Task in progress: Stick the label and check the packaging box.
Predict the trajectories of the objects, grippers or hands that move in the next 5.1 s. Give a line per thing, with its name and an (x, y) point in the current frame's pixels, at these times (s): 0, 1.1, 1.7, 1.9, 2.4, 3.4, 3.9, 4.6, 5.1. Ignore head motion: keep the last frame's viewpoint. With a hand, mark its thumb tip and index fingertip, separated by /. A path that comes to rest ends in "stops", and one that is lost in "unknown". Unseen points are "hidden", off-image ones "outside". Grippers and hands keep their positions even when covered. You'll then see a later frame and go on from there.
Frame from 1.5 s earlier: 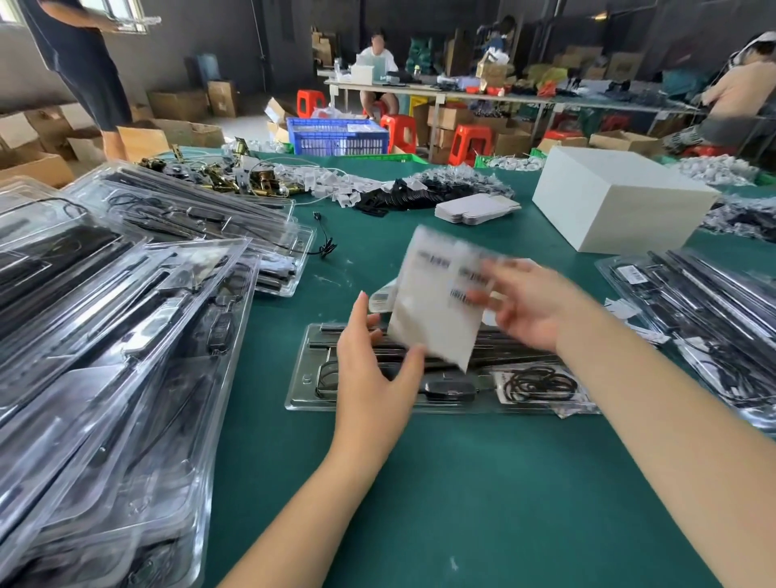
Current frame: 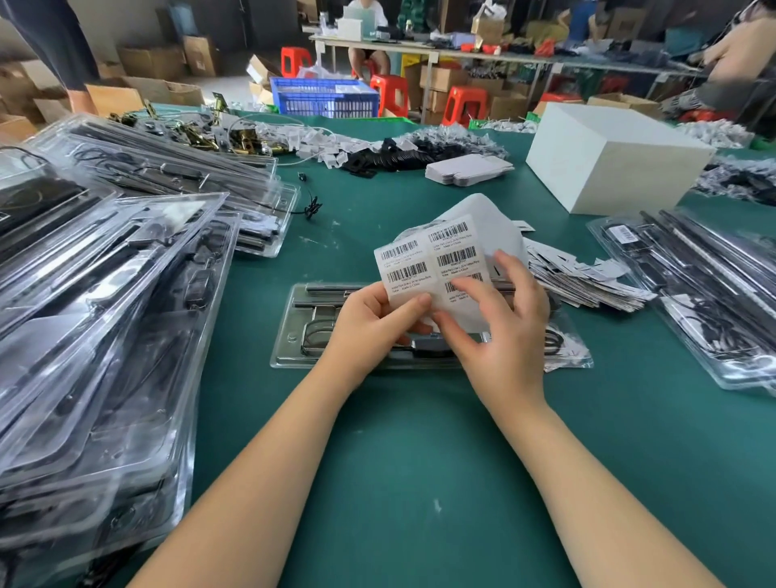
strip of barcode labels: (439, 261) (420, 266) (440, 240) (465, 230) (441, 258) (424, 267) (426, 270) (520, 262) (509, 270)
small barcode sticker: hidden hidden hidden hidden hidden (422, 308) (422, 311) (369, 299) (372, 303)
left hand: (428, 298)/(431, 291) (434, 310)/(441, 293) (451, 256)/(438, 235) (480, 249)/(486, 252) (390, 316)/(402, 322) (407, 310)/(414, 315) (405, 313)/(411, 325) (345, 297)/(350, 305) (358, 296)/(360, 305)
right hand: (441, 306)/(457, 282) (457, 303)/(455, 305) (605, 273)/(598, 272) (592, 271)/(587, 270) (596, 275)/(588, 268) (418, 308)/(427, 310) (418, 314)/(417, 314) (537, 299)/(539, 296) (381, 296)/(390, 297)

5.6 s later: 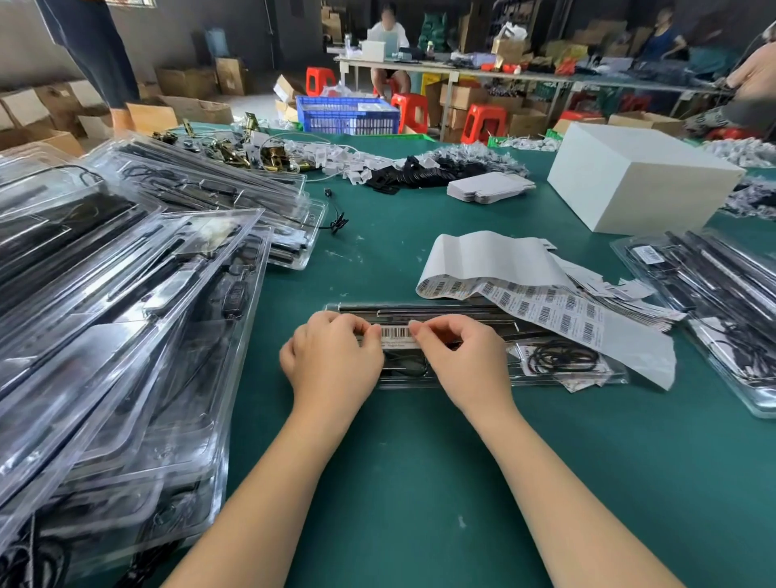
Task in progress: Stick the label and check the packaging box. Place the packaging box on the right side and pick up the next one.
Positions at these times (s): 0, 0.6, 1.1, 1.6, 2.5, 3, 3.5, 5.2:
clear plastic clamshell package: (485, 344) (483, 346) (482, 345) (470, 346) (426, 165) (642, 276) (738, 326) (718, 312)
small barcode sticker: (395, 336) (387, 357) (384, 352) (389, 350) hidden hidden hidden hidden
left hand: (368, 321)/(368, 331) (363, 339)/(351, 341) (369, 340)/(373, 326) (334, 330)/(324, 296) (355, 296)/(293, 259) (396, 334)/(376, 284) (396, 336)/(387, 291) unknown
right hand: (412, 321)/(415, 335) (397, 343)/(411, 360) (391, 355)/(384, 350) (410, 375)/(418, 326) (502, 193)/(508, 166) unknown

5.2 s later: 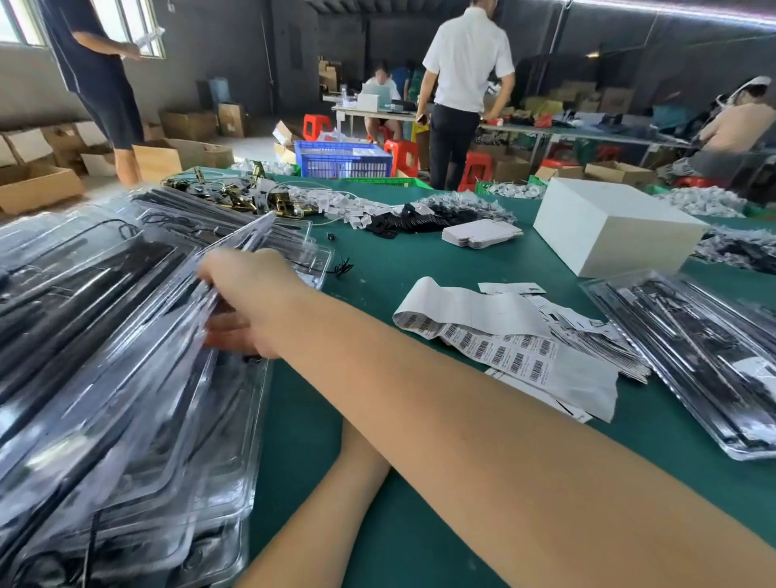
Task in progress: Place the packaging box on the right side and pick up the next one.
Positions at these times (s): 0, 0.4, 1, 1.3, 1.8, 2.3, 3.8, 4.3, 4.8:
clear plastic clamshell package: hidden hidden (315, 213) (472, 283) (444, 366) (415, 351) (405, 334) stops
black USB cable: hidden hidden (389, 288) (593, 464) (597, 473) (534, 459) (525, 408) (494, 439) (474, 404)

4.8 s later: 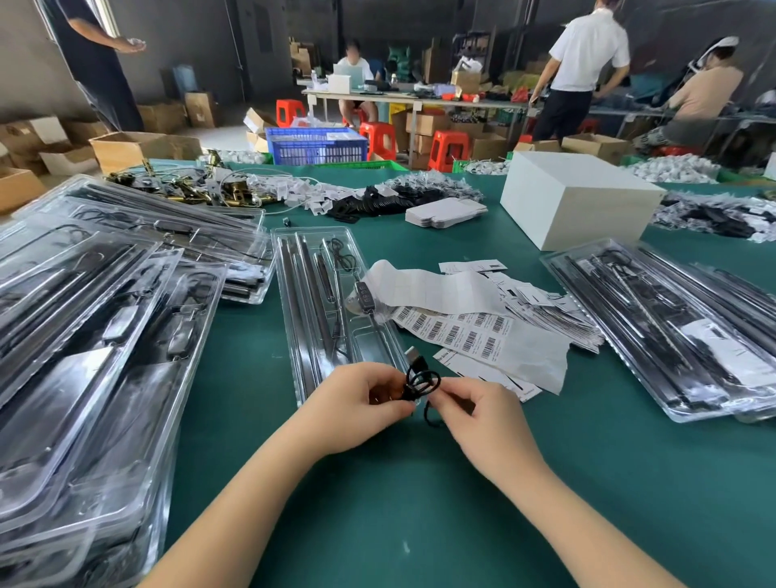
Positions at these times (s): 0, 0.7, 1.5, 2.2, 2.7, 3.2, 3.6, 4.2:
clear plastic clamshell package: (333, 313) (333, 313) (335, 313) (337, 313) (338, 308) (354, 325) (358, 327) (350, 331)
black USB cable: (420, 386) (418, 391) (434, 381) (406, 350) (389, 340) (397, 363) (389, 379) (379, 361)
left hand: (412, 405)/(413, 403) (384, 414)/(423, 392) (381, 398)/(376, 400) (383, 395)/(376, 401) (382, 396)/(377, 402) (381, 396)/(377, 404) (403, 406)/(395, 367) (372, 394)/(366, 384)
right hand: (428, 389)/(419, 396) (408, 388)/(397, 416) (433, 361)/(422, 373) (399, 345)/(411, 365) (385, 343)/(395, 356) (383, 346)/(397, 371) (389, 349)/(419, 377) (378, 367)/(384, 377)

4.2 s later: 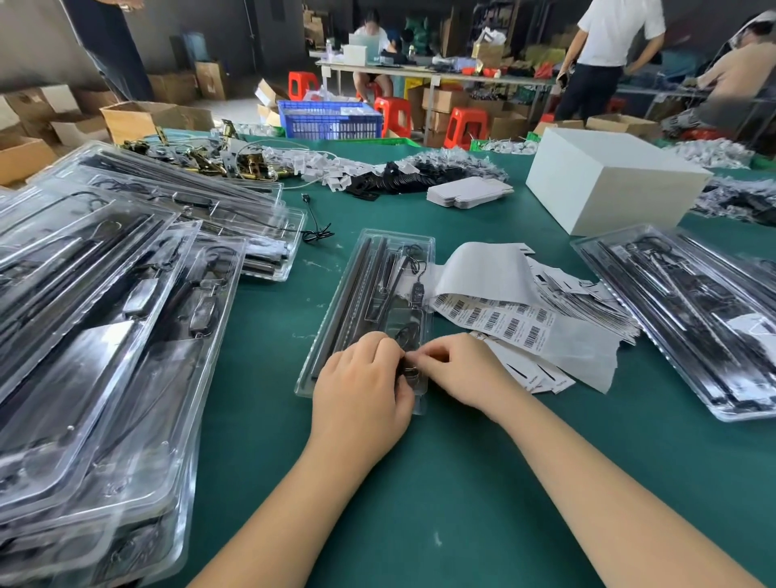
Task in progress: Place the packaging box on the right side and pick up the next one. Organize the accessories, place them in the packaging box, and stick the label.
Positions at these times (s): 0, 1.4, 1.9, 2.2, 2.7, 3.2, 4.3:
black USB cable: (407, 346) (390, 341) stops
small white printed card: hidden (449, 362) (436, 360) (418, 350) (440, 351) (434, 351) (425, 348)
left hand: (398, 380)/(391, 369) (424, 378)/(400, 346) (423, 374)/(398, 349) (423, 376)/(396, 352) (421, 373)/(395, 349) (421, 372)/(396, 350) (425, 381)/(394, 355)
right hand: (403, 352)/(408, 362) (461, 363)/(452, 355) (445, 360)/(439, 352) (427, 350)/(420, 341) (447, 355)/(444, 345) (441, 356)/(439, 345) (429, 350)/(420, 339)

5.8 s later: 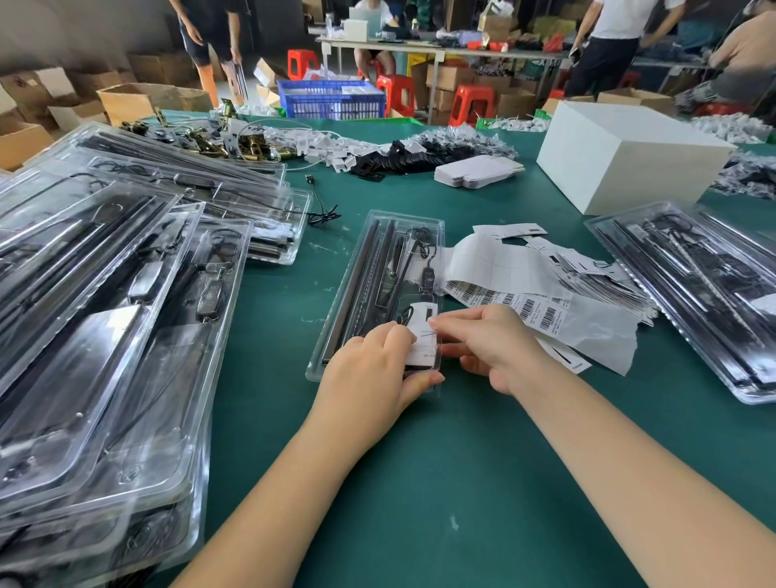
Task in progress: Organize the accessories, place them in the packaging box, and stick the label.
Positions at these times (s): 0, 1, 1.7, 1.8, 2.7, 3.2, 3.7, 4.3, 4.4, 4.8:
clear plastic clamshell package: (387, 291) (387, 292) (387, 291) (388, 292) (388, 295) (421, 262) (406, 265) (356, 279) (358, 279) (373, 289)
black USB cable: (404, 320) (404, 320) (404, 320) (404, 320) (404, 320) (429, 327) (434, 348) (398, 330) (401, 330) (411, 330)
small white printed card: (421, 335) (422, 337) (422, 339) (421, 338) (419, 332) (450, 327) (457, 334) (421, 317) (422, 314) (430, 317)
left hand: (439, 374)/(402, 344) (443, 388)/(418, 339) (439, 381)/(421, 338) (437, 380)/(420, 341) (412, 362)/(424, 334) (376, 327)/(342, 293) (424, 364)/(396, 334) (394, 338)/(365, 325) (395, 338)/(370, 324) (398, 342)/(379, 327)
right hand: (429, 322)/(431, 322) (429, 325)/(434, 327) (430, 332)/(442, 328) (432, 330)/(450, 323) (415, 322)/(423, 336) (433, 308)/(438, 298) (442, 321)/(433, 305) (445, 312)/(436, 307) (451, 312)/(439, 310) (451, 326)/(446, 316)

